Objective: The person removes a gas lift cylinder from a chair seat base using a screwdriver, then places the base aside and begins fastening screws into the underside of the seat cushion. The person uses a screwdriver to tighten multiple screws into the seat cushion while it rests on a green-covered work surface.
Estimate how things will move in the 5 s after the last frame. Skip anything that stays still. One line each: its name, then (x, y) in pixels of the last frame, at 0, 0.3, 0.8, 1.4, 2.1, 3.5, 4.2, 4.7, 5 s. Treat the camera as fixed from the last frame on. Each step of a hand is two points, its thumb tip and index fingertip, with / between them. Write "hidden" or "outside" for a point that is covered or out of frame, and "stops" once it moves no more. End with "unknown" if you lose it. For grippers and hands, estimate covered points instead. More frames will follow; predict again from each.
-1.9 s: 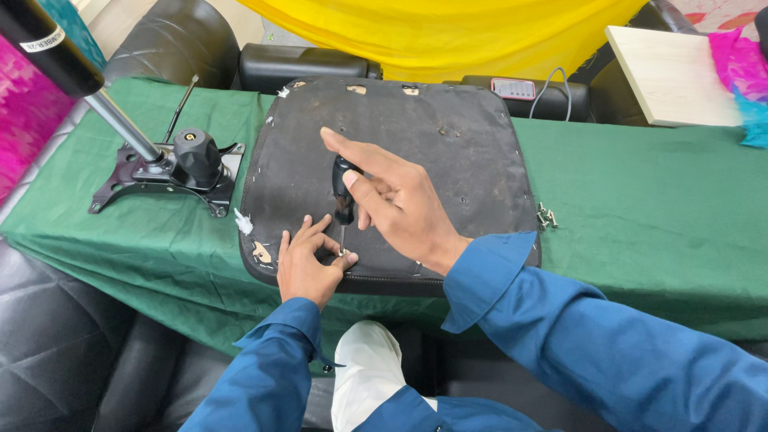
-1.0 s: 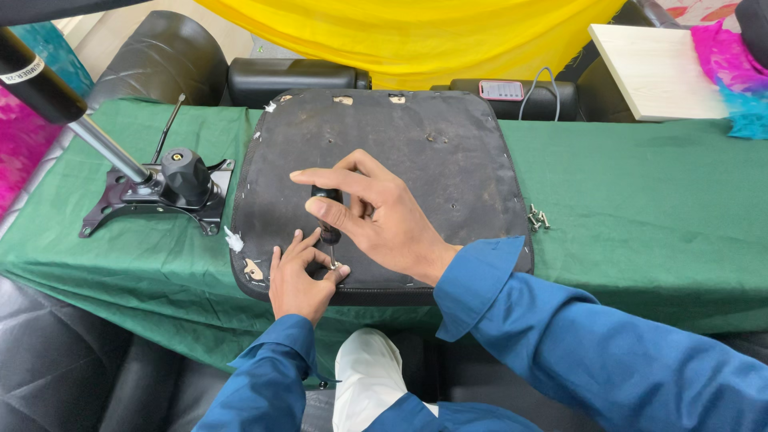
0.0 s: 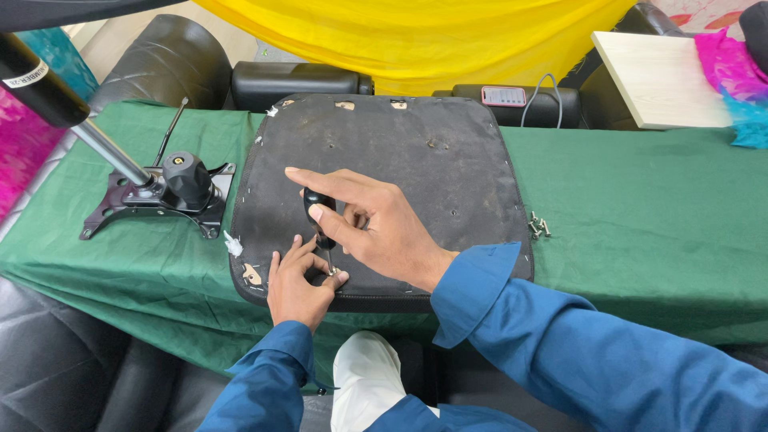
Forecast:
right hand: (317, 215)/(292, 171) (313, 218)/(291, 179) (311, 216)/(295, 182) (314, 215)/(295, 185) (314, 215)/(299, 187) (332, 212)/(312, 173) (328, 208)/(309, 185) (328, 218)/(307, 184) (319, 211)/(299, 178)

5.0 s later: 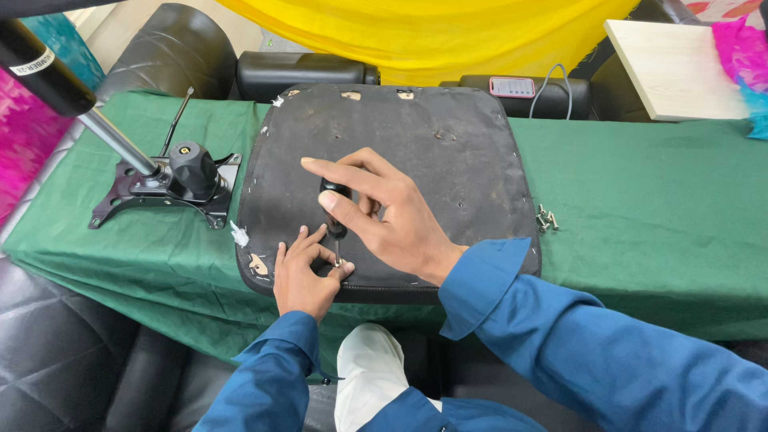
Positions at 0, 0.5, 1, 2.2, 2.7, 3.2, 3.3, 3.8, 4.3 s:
right hand: (328, 200)/(308, 167) (325, 207)/(308, 174) (330, 206)/(314, 175) (344, 207)/(312, 174) (353, 209)/(321, 178) (341, 204)/(312, 179) (355, 205)/(323, 175) (340, 208)/(313, 175) (334, 211)/(317, 178)

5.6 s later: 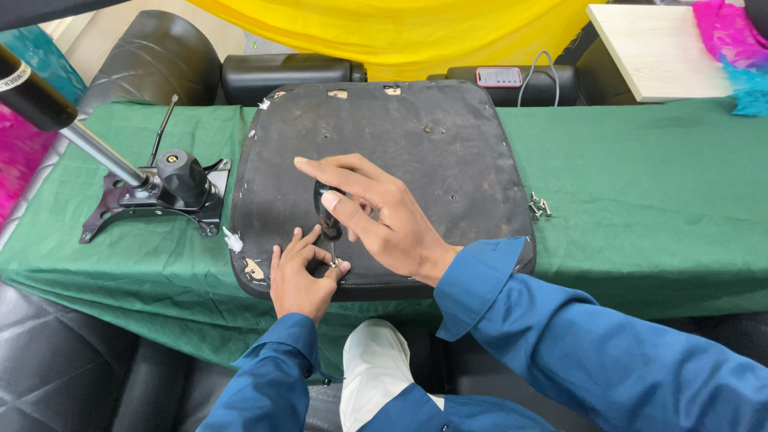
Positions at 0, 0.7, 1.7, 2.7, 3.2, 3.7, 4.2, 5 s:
right hand: (332, 203)/(304, 169) (343, 200)/(313, 159) (321, 211)/(305, 184) (328, 204)/(301, 179) (322, 211)/(306, 190) (340, 202)/(314, 169) (322, 215)/(305, 189) (336, 210)/(305, 170)

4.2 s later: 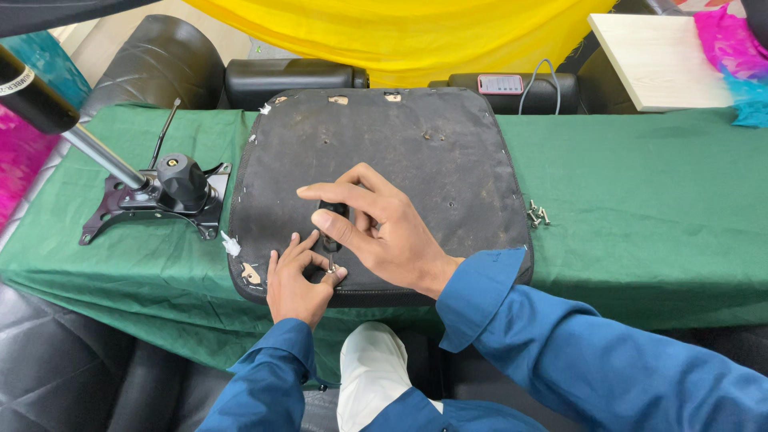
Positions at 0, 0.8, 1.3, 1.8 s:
right hand: (322, 222)/(305, 196) (335, 218)/(306, 177) (325, 215)/(304, 183) (321, 219)/(298, 191)

